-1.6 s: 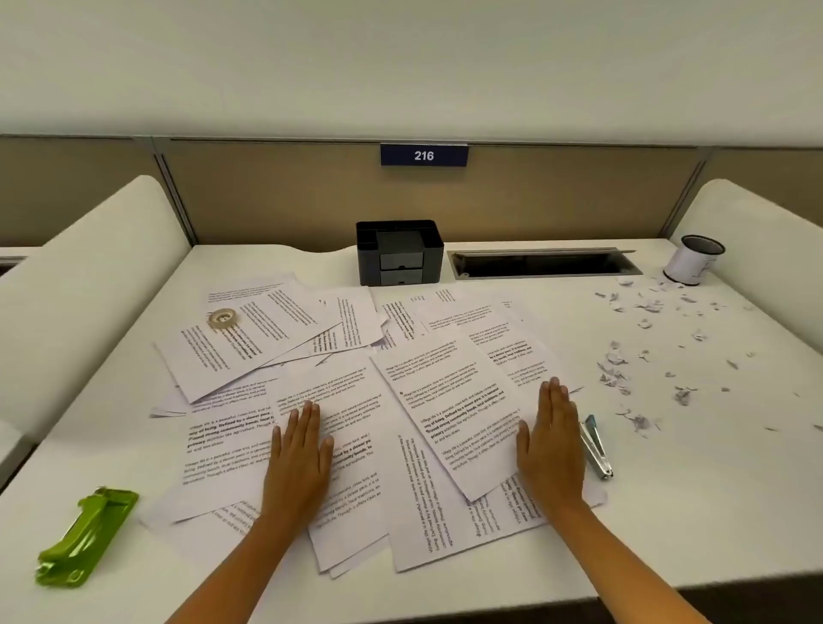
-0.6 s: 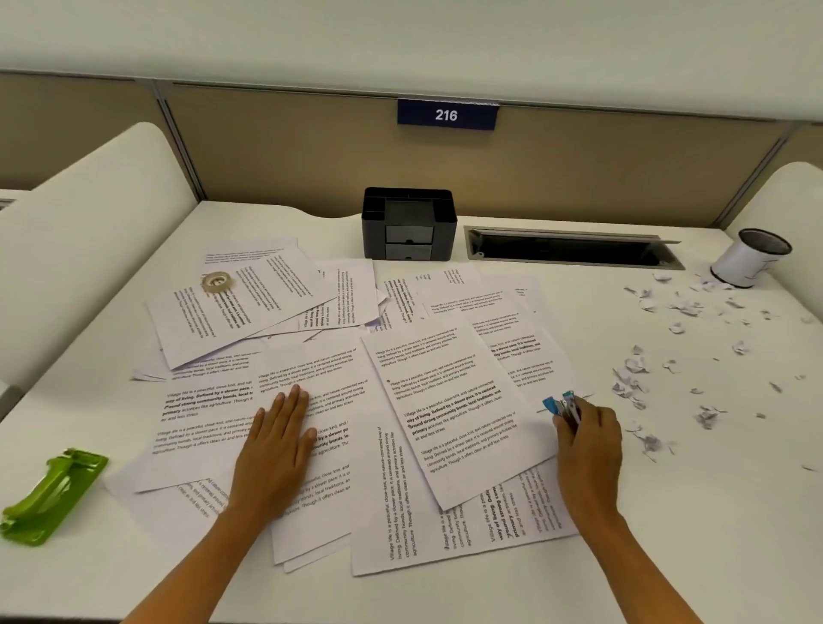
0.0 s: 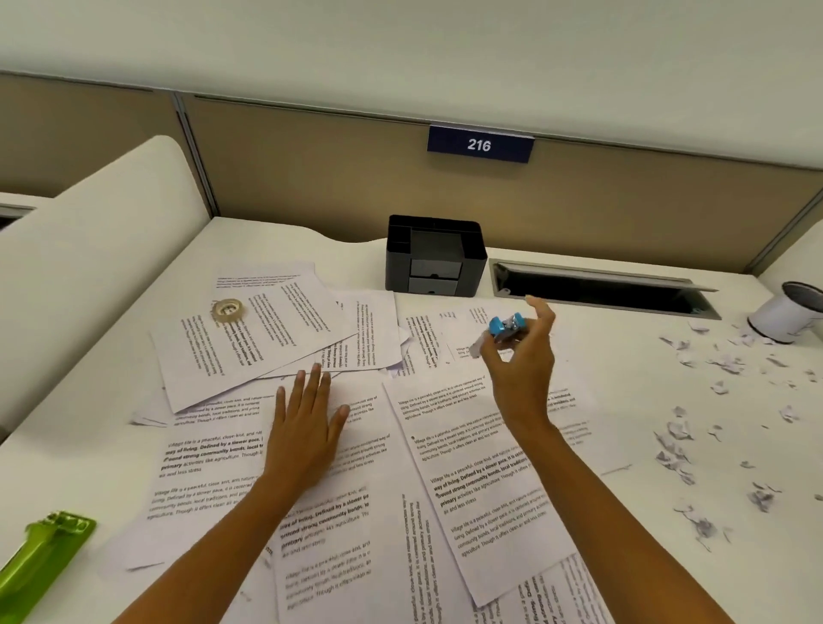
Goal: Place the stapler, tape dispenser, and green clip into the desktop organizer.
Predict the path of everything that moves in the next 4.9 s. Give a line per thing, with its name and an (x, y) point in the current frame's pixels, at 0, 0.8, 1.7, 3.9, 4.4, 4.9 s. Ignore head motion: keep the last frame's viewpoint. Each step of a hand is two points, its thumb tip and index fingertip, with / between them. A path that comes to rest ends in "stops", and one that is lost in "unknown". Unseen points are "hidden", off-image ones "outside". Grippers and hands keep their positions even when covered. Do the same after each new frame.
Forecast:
blue and silver stapler: (503, 331) (403, 223) hidden (400, 252) stops
green hole punch: (39, 564) (39, 564) (39, 564) (38, 591) (40, 582) (19, 568)
right hand: (481, 331)/(517, 305) (398, 218)/(407, 213) (381, 243)/(402, 262) (57, 550)/(28, 551) (45, 609)/(42, 545) (27, 604)/(24, 528)

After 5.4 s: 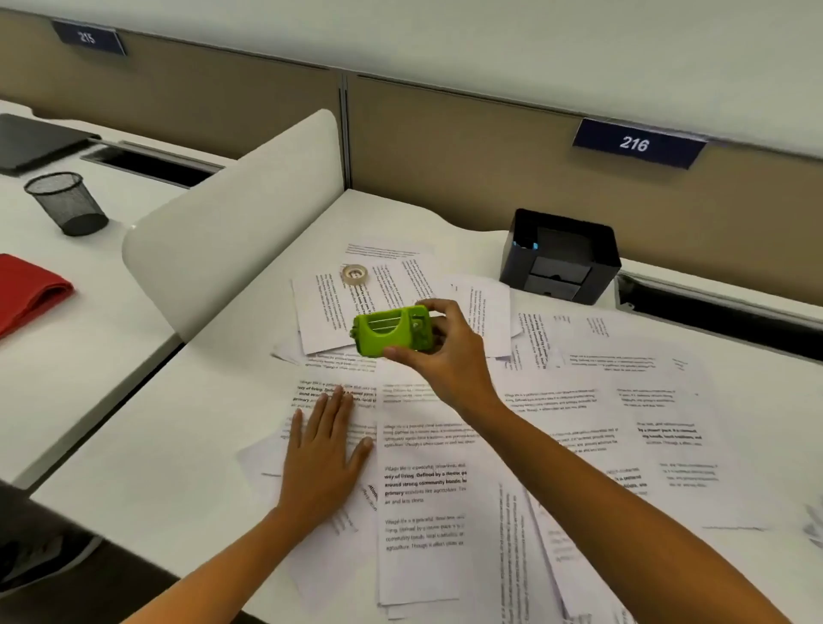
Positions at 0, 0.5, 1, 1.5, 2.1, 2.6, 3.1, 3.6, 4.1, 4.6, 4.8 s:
green hole punch: (392, 331) (594, 264) (640, 227) (616, 245) (613, 255) stops
small tape roll: (354, 274) (354, 274) (354, 274) (354, 274) (354, 274) (354, 274) (354, 274) (354, 274) (354, 279) (458, 237) (542, 220)
left hand: (368, 435)/(345, 388) (478, 370)/(454, 329) (484, 369)/(466, 335) (481, 370)/(465, 337) (480, 369)/(467, 336) (480, 367)/(466, 336) (482, 366)/(467, 333) (480, 365)/(464, 334) (477, 359)/(466, 338) (479, 365)/(466, 332) (478, 366)/(466, 331)
right hand: (384, 351)/(417, 305) (591, 265)/(626, 238) (629, 223)/(666, 204) (605, 239)/(626, 228) (606, 253)/(619, 250) (617, 249)/(621, 249) (584, 225)/(580, 223) (385, 262)/(374, 243) (361, 281)/(352, 277) (456, 242)/(447, 228) (543, 219)/(539, 208)

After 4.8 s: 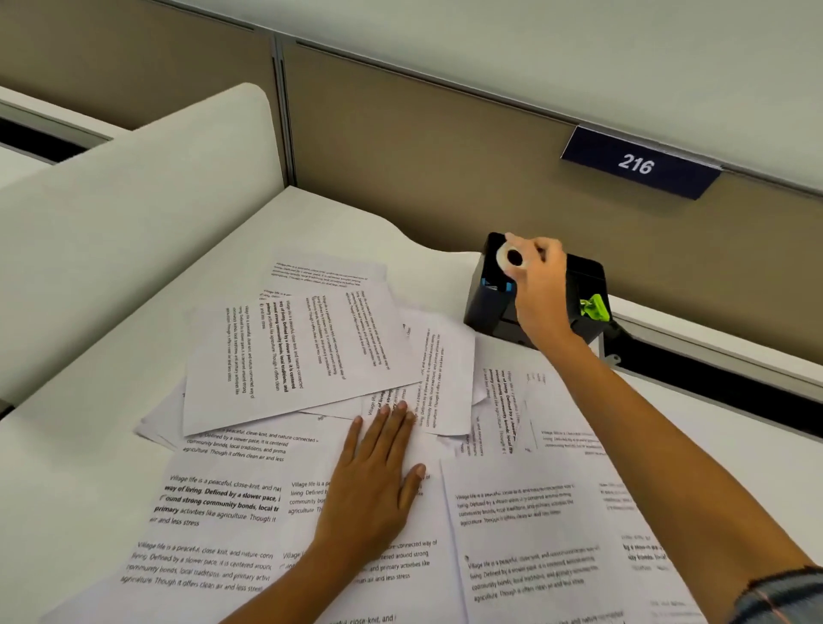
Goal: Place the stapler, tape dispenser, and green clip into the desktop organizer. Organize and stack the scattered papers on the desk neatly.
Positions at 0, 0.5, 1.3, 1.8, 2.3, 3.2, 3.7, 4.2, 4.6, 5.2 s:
small tape roll: (514, 257) (540, 278) (546, 285) stops
stack of printed papers: (534, 547) (534, 547) (534, 547) (534, 547) (534, 547) (546, 555) (493, 508) (392, 485) (374, 492) (376, 496)
left hand: (420, 463)/(407, 408) (420, 464)/(408, 410) (425, 466)/(410, 425) outside/(424, 585) outside outside/(433, 621) outside (309, 618)/(318, 565) (289, 616)/(301, 568) outside/(309, 577)
right hand: (515, 259)/(513, 242) (550, 286)/(552, 266) (627, 412)/(629, 383) outside outside outside outside outside outside unknown

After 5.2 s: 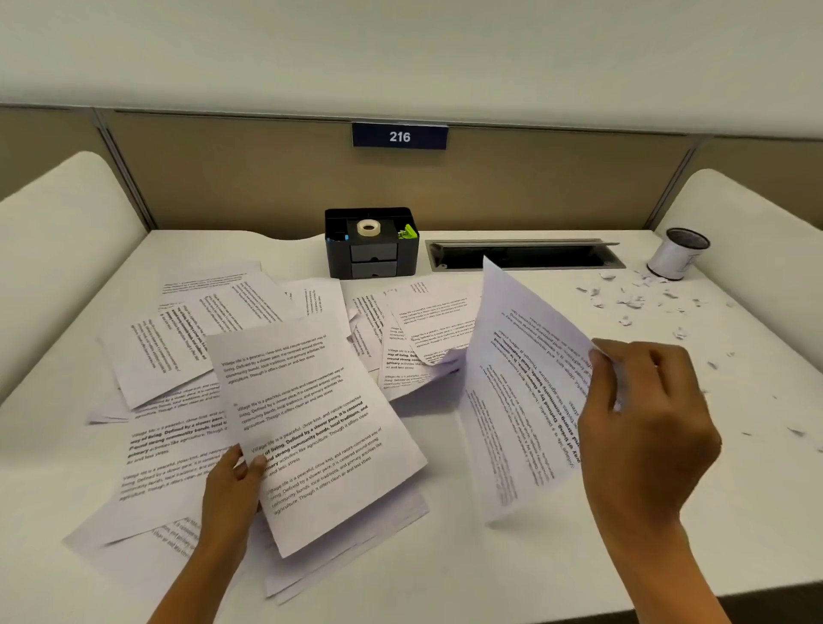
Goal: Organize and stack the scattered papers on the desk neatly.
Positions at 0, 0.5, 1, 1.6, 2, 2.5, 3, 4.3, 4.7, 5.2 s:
stack of printed papers: (312, 425) (330, 426) (327, 412) (342, 423) (345, 407) (325, 401) (329, 410) (320, 407) (315, 399) (356, 343)
printed paper sheet: (527, 392) (446, 310) (433, 331) (367, 343) (333, 393) hidden hidden hidden hidden hidden
small bunch of printed sheets: (431, 328) (431, 328) (431, 328) (431, 328) (431, 328) (431, 328) (450, 339) (423, 324) (413, 313) (432, 284)
left hand: (261, 457)/(260, 438) (275, 454)/(273, 435) (286, 455)/(282, 439) (307, 431)/(302, 414) (312, 429)/(316, 423) (274, 431)/(267, 414) (272, 409)/(264, 411) (261, 394)/(251, 391) (249, 386)/(245, 379) (286, 349)/(296, 345)
right hand: (608, 352)/(617, 347) (536, 285)/(546, 286) (522, 335)/(518, 343) (441, 403)/(427, 398) (392, 438)/(390, 442) (472, 385)/(473, 380) (476, 362)/(518, 339) (445, 376)/(487, 347) (476, 346)/(481, 328) (462, 333)/(469, 314)

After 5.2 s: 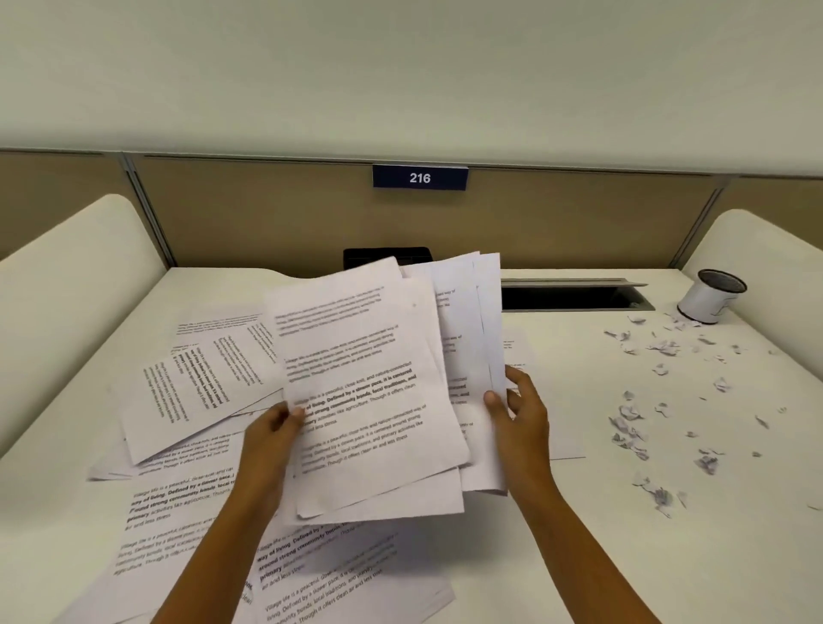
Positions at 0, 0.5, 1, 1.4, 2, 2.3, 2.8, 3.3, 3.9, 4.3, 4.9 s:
stack of printed papers: (373, 392) (401, 372) (410, 408) (401, 426) (413, 424) (395, 433) (348, 508) (346, 519) (340, 412) (358, 434) (367, 444)
few overlapping printed sheets: (341, 560) (341, 560) (341, 560) (341, 560) (341, 560) (341, 560) (341, 560) outside hidden hidden hidden
left hand: (301, 407)/(312, 401) (333, 375)/(345, 361) (329, 380)/(335, 370) (327, 405)/(318, 395) (298, 474)/(291, 453) (244, 523)/(237, 504) (259, 541)/(234, 523) (275, 534)/(242, 512) (252, 445)/(262, 441) (265, 444)/(271, 432) (257, 473)/(278, 453)
right hand: (491, 391)/(498, 370) (468, 384)/(471, 357) (469, 406)/(482, 380) (461, 426)/(469, 408) (489, 435)/(481, 426) (466, 425)/(458, 435) (410, 467)/(401, 466) (391, 479)/(396, 459) (410, 414)/(429, 395) (428, 429)/(435, 408) (445, 436)/(441, 417)

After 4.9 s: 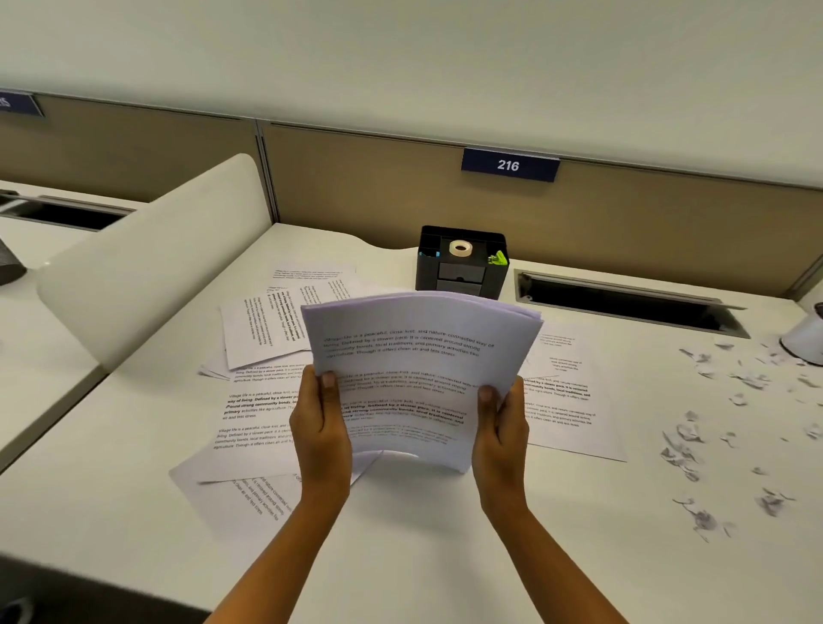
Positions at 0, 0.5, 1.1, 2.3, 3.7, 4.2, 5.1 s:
stack of printed papers: (414, 380) (406, 380) (421, 370) (362, 370) (353, 386) stops
printed paper sheet: (283, 320) (283, 320) (283, 320) (271, 284) hidden hidden hidden
printed paper sheet: (309, 274) (309, 274) (309, 274) (309, 274) (293, 288) (267, 223) hidden
left hand: (325, 379)/(342, 370) (325, 402)/(343, 396) (230, 373)/(244, 370) (298, 330)/(306, 330) (279, 316)/(269, 308) (246, 257)/(249, 260) (309, 367)/(307, 357)
right hand: (484, 389)/(483, 373) (469, 404)/(474, 382) (464, 382)/(467, 376) (390, 375)/(393, 370) (389, 388)/(402, 377) (389, 389)/(395, 376) (391, 393)/(407, 378)

